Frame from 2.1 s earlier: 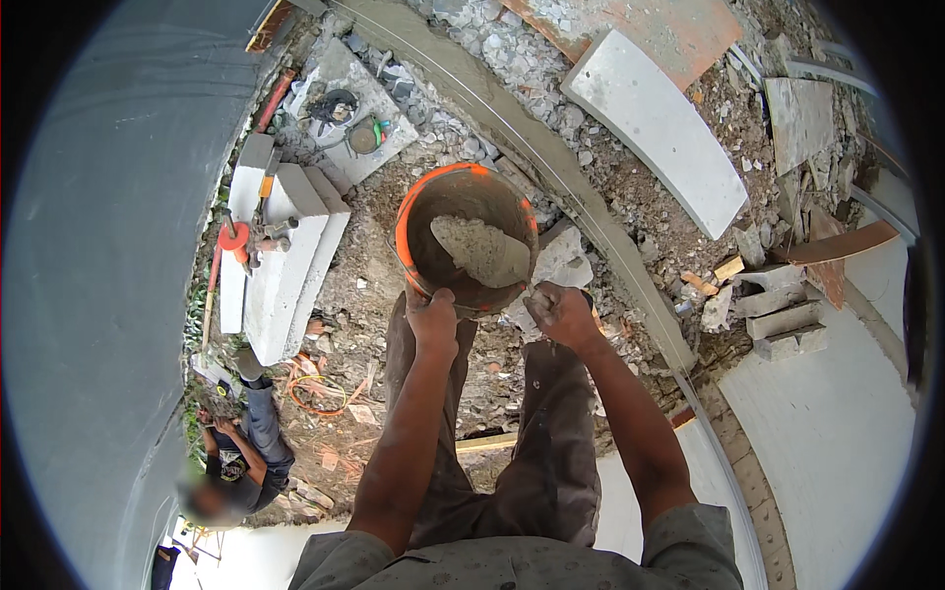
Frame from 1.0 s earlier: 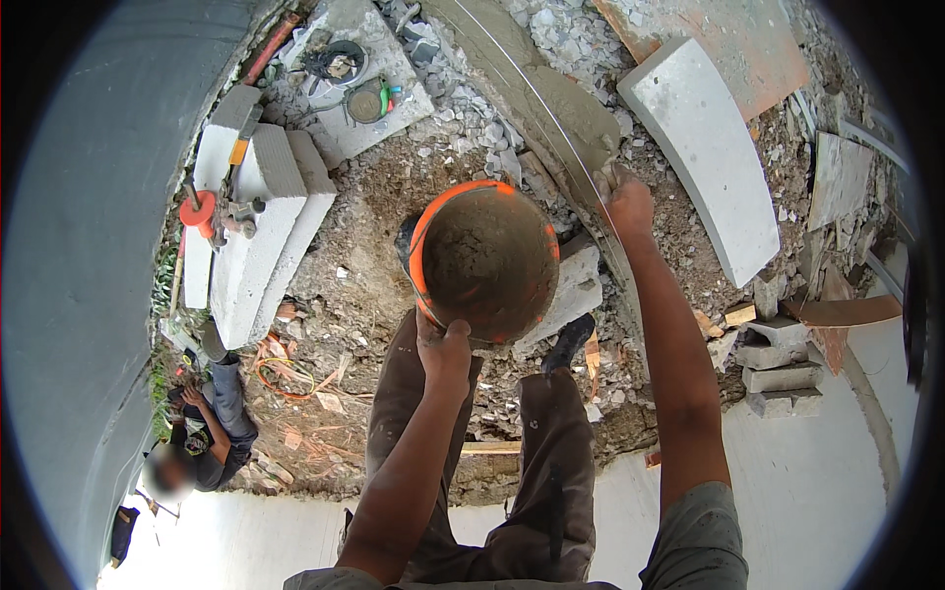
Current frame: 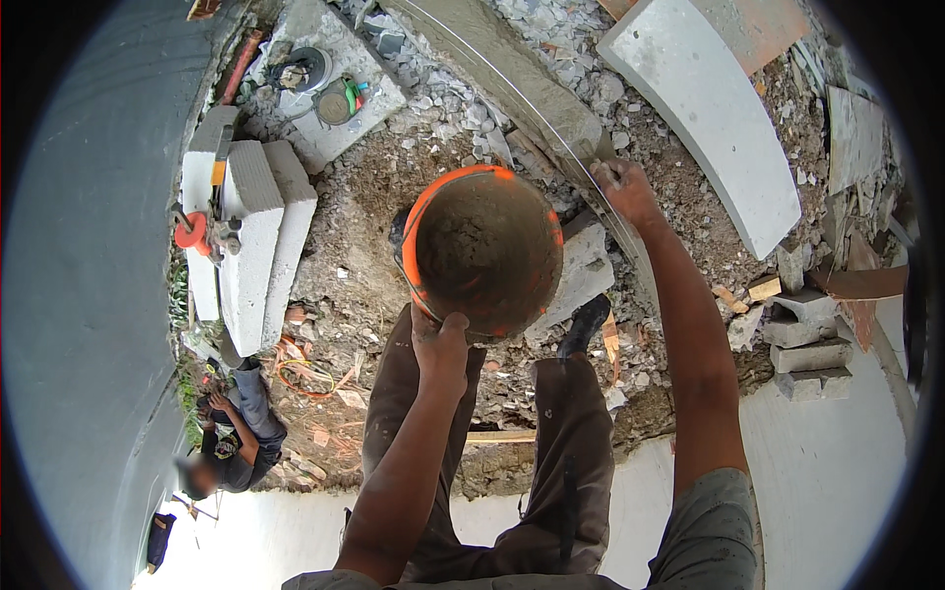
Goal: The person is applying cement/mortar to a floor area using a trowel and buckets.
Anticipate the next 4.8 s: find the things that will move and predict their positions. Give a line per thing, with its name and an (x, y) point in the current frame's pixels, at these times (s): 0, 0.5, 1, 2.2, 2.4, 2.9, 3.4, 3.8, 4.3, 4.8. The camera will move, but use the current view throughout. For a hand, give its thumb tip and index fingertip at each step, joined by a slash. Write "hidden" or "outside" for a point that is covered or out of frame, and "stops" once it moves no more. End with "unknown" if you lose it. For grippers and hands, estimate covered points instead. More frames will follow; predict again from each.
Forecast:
orange mortar bucket: (483, 254) (477, 265) (471, 268) (490, 266) (491, 267) (452, 261) (473, 264) (459, 267) (472, 266) (484, 271)
wooden-handled trowel: (586, 143) (584, 291) (537, 255) (613, 193) (604, 185) (563, 144) (605, 202) (560, 153) (609, 215) (561, 292)
left hand: (460, 320)/(433, 287) (455, 322)/(428, 287) (459, 337)/(445, 288) (460, 329)/(445, 295) (460, 329)/(444, 292) (427, 324)/(405, 294) (438, 324)/(422, 294) (431, 327)/(412, 294) (438, 327)/(422, 295) (445, 325)/(431, 283)
right hand: (595, 173)/(604, 172) (634, 361)/(640, 351) (559, 298)/(558, 282) (608, 239)/(617, 229) (608, 226)/(621, 213) (542, 189)/(538, 197) (583, 243)/(574, 249) (550, 209)/(555, 216) (584, 253)/(576, 259) (576, 340)/(579, 339)

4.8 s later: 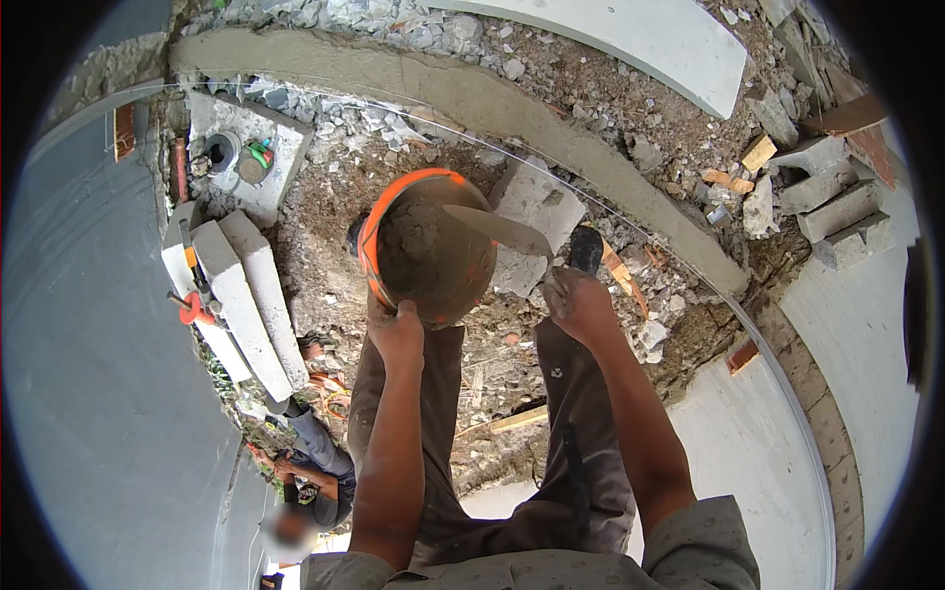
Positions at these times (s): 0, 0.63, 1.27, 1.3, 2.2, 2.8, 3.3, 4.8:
orange mortar bucket: (427, 246) (451, 241) (446, 245) (447, 245) (448, 241) (438, 244) (506, 298) (498, 288)
wooden-handled trowel: (512, 236) (467, 258) (583, 163) (583, 164) (580, 175) (631, 212) (537, 297) (570, 297)
left hand: (406, 309)/(383, 276) (422, 302)/(408, 271) (429, 306)/(406, 277) (429, 306)/(407, 277) (423, 301)/(398, 275) (414, 302)/(393, 276) (460, 351)/(446, 308) (463, 336)/(453, 314)
right hand: (548, 280)/(553, 278) (516, 293)/(515, 280) (602, 211)/(608, 195) (600, 211)/(608, 195) (566, 218)/(554, 230) (615, 249)/(605, 259) (570, 351)/(573, 346) (609, 347)/(609, 325)

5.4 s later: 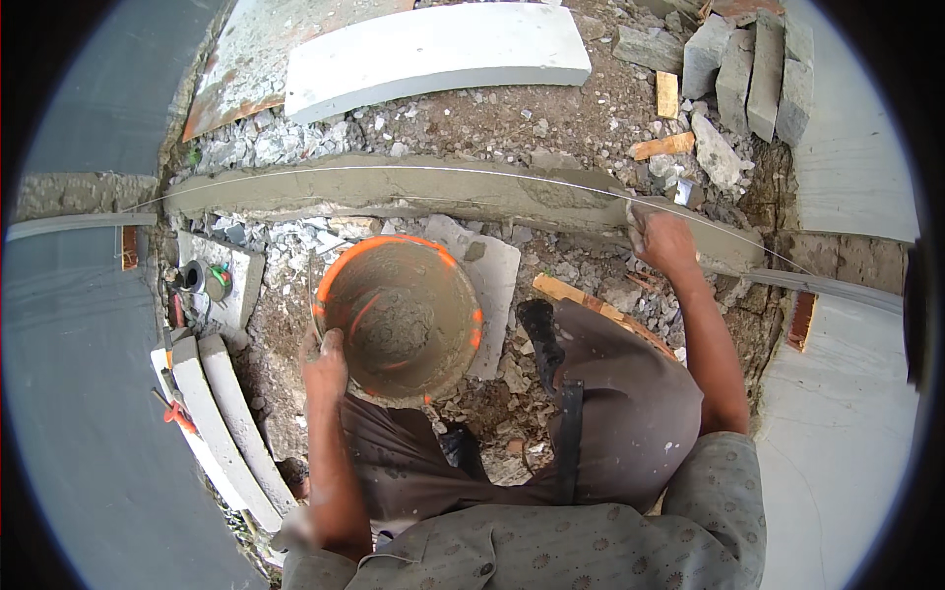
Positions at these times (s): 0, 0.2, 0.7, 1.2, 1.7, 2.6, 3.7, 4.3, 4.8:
orange mortar bucket: (397, 319) (398, 314) (401, 310) (402, 309) (401, 304) (417, 309) (428, 303) (411, 303) (410, 302)
wooden-handled trowel: (598, 204) (594, 206) (540, 177) (559, 206) (616, 225) (529, 280) (553, 280) (746, 265) (744, 261)
left hand: (335, 334)/(328, 315) (335, 318)/(330, 298) (334, 316)/(331, 296) (337, 308)/(340, 289) (336, 304)/(338, 286) (364, 304)/(364, 272) (373, 293)/(375, 259) (351, 297)/(351, 270) (348, 296)/(347, 268)
right hand: (636, 235)/(639, 216) (634, 243)/(639, 229) (589, 204)/(590, 198) (572, 252)/(584, 254) (616, 267)/(624, 273) (593, 320)/(594, 302) (594, 335)/(592, 320) (741, 270)/(730, 267) (736, 273)/(728, 274)

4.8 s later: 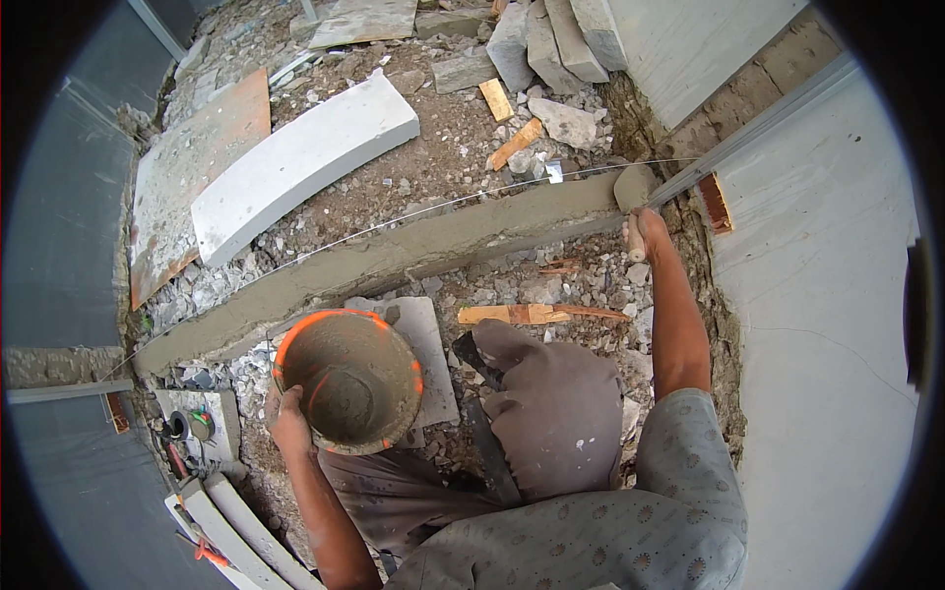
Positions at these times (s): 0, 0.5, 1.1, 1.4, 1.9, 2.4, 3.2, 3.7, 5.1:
orange mortar bucket: (347, 381) (351, 379) (353, 386) (353, 387) (353, 390) (348, 391) (344, 407) stops
wooden-handled trowel: (635, 196) (424, 279) (356, 332) (366, 331) (411, 369) (418, 367) (337, 252) (353, 267) (322, 259)
left hand: (293, 393)/(286, 372) (306, 388)/(299, 364) (337, 376)/(307, 358) (343, 376)/(312, 357) (359, 378)/(325, 355) (375, 397)/(344, 362) (315, 448)/(317, 439) stops
right hand: (634, 211)/(628, 217) (482, 296)/(487, 294) (416, 341)/(397, 331) (419, 328)/(408, 318) (456, 361)/(444, 356) (449, 360)/(448, 353) (383, 261)/(389, 249) (387, 284)/(395, 274) (363, 257)/(360, 246)

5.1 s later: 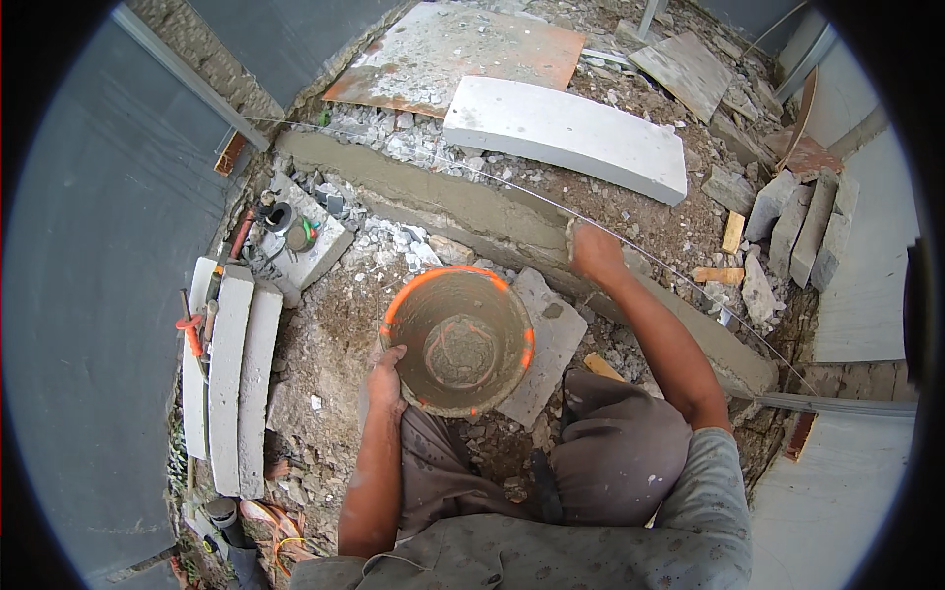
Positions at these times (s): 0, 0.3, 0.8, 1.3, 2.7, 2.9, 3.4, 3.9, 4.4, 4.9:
orange mortar bucket: (458, 341) (461, 341) (460, 342) (464, 344) (464, 330) (472, 309) (392, 294) (367, 334) (390, 332) (360, 322)
wooden-handled trowel: (548, 223) (571, 234) (507, 197) (496, 191) (556, 285) (517, 277) (456, 321) (419, 298) (436, 347) (449, 297)
left hand: (399, 348)/(407, 343) (402, 348)/(408, 344) (403, 352)/(409, 347) (405, 351)/(411, 348) (405, 340)/(407, 319) (421, 319)/(414, 282) (362, 315)/(349, 272) (371, 346)/(351, 299) (377, 341)/(360, 293) (369, 370)/(372, 316)
right hand: (580, 253)/(582, 243) (595, 250)/(599, 240) (534, 231)/(537, 225) (522, 223)/(523, 222) (618, 338)/(612, 315) (587, 316)/(582, 298) (554, 350)/(542, 331) (496, 360)/(489, 342) (494, 366)/(494, 347) (487, 339)/(492, 327)

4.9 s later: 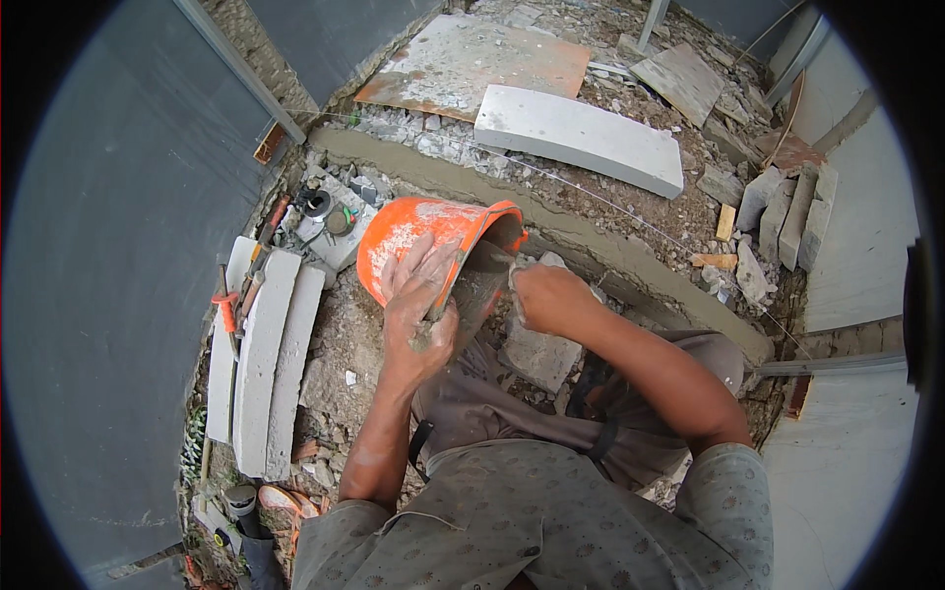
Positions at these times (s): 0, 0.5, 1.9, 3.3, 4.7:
orange mortar bucket: (440, 265) (436, 281) (356, 336) stops
wooden-handled trowel: (496, 263) (461, 298) (514, 182) (399, 143) (483, 217)
left hand: (444, 308)/(451, 260) (388, 280)/(380, 254) (317, 351)/(311, 335) (316, 364)/(312, 349) (315, 364)/(310, 349)
right hand: (529, 297)/(532, 288) (509, 340)/(505, 344) (532, 217)/(535, 214) (406, 160)/(409, 167) (490, 239)/(492, 249)

